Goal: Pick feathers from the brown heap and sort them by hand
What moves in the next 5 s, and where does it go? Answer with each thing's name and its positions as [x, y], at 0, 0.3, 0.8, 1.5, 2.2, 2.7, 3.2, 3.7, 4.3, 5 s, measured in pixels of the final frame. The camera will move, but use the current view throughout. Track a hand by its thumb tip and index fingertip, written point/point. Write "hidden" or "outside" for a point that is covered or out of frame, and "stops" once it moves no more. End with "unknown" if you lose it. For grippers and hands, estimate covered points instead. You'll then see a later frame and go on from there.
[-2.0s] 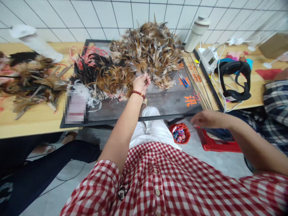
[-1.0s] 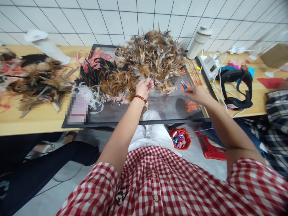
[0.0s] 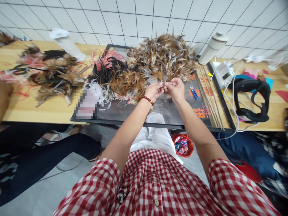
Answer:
small bunch of brown feathers: [162, 78] [163, 79] [164, 79] [170, 84] [164, 77] [154, 74] [160, 75] [169, 82] [156, 75] [166, 79]
left hand: [163, 82]/[163, 84] [166, 84]/[165, 85] [165, 85]/[165, 86] [172, 89]/[172, 92] [166, 84]/[166, 86] [155, 79]/[157, 80] [160, 81]/[160, 83] [165, 88]/[165, 90] [158, 81]/[159, 82] [163, 85]/[163, 87]
right hand: [164, 83]/[172, 81] [162, 84]/[173, 82] [160, 89]/[167, 79] [168, 86]/[170, 89] [160, 89]/[167, 76] [170, 86]/[169, 85] [171, 85]/[167, 86] [167, 87]/[164, 89] [165, 89]/[166, 88] [170, 86]/[166, 85]

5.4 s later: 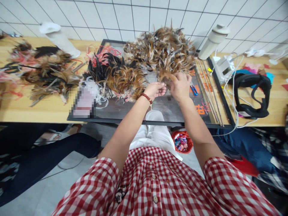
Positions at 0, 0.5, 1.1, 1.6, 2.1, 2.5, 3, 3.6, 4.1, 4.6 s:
small bunch of brown feathers: [166, 77] [163, 74] [166, 77] [171, 79] [150, 69] [152, 70] [163, 76] [153, 70] [160, 74] [168, 79]
left hand: [164, 83]/[165, 86] [164, 80]/[164, 82] [167, 84]/[165, 87] [170, 86]/[168, 88] [155, 74]/[156, 76] [157, 76]/[158, 78] [163, 83]/[164, 85] [157, 76]/[157, 78] [162, 79]/[161, 81] [164, 85]/[163, 88]
right hand: [171, 81]/[168, 76] [164, 83]/[168, 69] [166, 80]/[166, 84] [165, 79]/[168, 82] [165, 90]/[165, 90] [165, 82]/[167, 84] [164, 78]/[167, 81] [163, 89]/[163, 88] [165, 78]/[169, 82] [165, 80]/[167, 82]

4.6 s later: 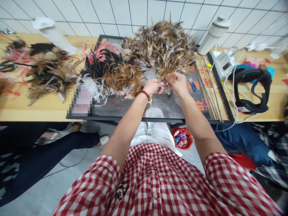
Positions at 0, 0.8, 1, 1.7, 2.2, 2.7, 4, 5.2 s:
small bunch of brown feathers: [167, 75] [155, 65] [157, 67] [157, 68] [161, 71] [158, 69] [157, 66] [161, 70]
left hand: [163, 82]/[163, 84] [160, 71]/[159, 73] [162, 73]/[161, 75] [161, 74]/[161, 76] [164, 79]/[163, 81] [160, 73]/[160, 76] [161, 72]/[162, 75] [164, 74]/[164, 76]
right hand: [164, 76]/[166, 78] [159, 80]/[164, 82] [157, 83]/[162, 82] [162, 77]/[166, 80] [162, 79]/[165, 80] [161, 74]/[164, 78] [163, 75]/[167, 79] [160, 79]/[165, 70]

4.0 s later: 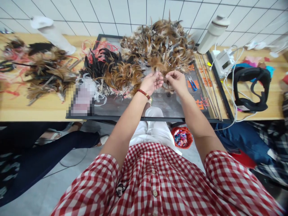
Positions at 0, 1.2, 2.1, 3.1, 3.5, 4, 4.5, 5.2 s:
small bunch of brown feathers: [157, 65] [161, 69] [158, 68] [140, 62] [136, 61] [154, 64] [162, 69] [167, 74]
left hand: [160, 71]/[161, 74] [163, 74]/[163, 76] [164, 75]/[162, 77] [146, 65]/[149, 67] [141, 63]/[144, 66] [156, 71]/[156, 74] [158, 76]/[157, 79] [162, 80]/[162, 83]
right hand: [162, 74]/[166, 78] [160, 78]/[164, 69] [165, 71]/[170, 76] [159, 87]/[153, 85] [160, 83]/[158, 81] [162, 81]/[160, 82] [162, 77]/[162, 75] [164, 79]/[162, 81]

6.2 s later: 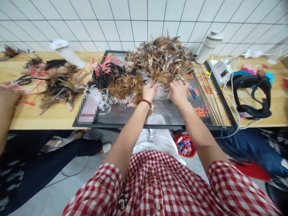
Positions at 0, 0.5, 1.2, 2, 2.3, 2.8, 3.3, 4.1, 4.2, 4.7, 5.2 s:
small bunch of brown feathers: [161, 78] [167, 83] [161, 80] [159, 75] [165, 80] [170, 85] [171, 84] [161, 88] [161, 89] [162, 89] [163, 92]
left hand: [157, 85]/[158, 86] [161, 91]/[162, 94] [158, 86]/[159, 89] [158, 83]/[158, 86] [164, 87]/[163, 90] [169, 92]/[169, 95] [165, 83]/[164, 86] [162, 79]/[162, 83] [163, 79]/[163, 83] [165, 79]/[163, 86] [168, 84]/[166, 91]
right hand: [169, 88]/[167, 89] [168, 88]/[167, 89] [167, 87]/[165, 89] [163, 84]/[163, 85] [163, 84]/[164, 89] [165, 88]/[168, 90] [163, 82]/[166, 85] [165, 83]/[162, 76] [165, 85]/[160, 77] [166, 85]/[162, 77] [167, 84]/[164, 85]

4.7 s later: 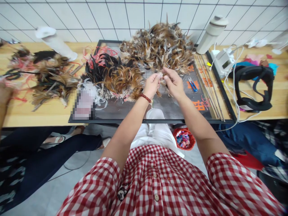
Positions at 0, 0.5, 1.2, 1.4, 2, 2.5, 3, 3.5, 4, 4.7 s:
small bunch of brown feathers: [160, 82] [162, 85] [161, 83] [161, 83] [159, 83] [160, 83] [159, 87] [158, 86] [152, 84] [157, 86]
left hand: [163, 71]/[161, 79] [167, 77]/[164, 84] [164, 70]/[161, 80] [165, 70]/[163, 81] [163, 70]/[159, 81] [166, 71]/[161, 81] [167, 77]/[163, 84] [166, 76]/[163, 82] [154, 69]/[153, 77] [157, 71]/[160, 75]
right hand: [164, 78]/[160, 69] [166, 76]/[163, 78] [164, 77]/[160, 67] [164, 77]/[161, 68] [159, 82]/[156, 72] [162, 78]/[164, 78] [164, 80]/[161, 79] [166, 74]/[165, 77] [167, 73]/[167, 76] [167, 72]/[163, 74]

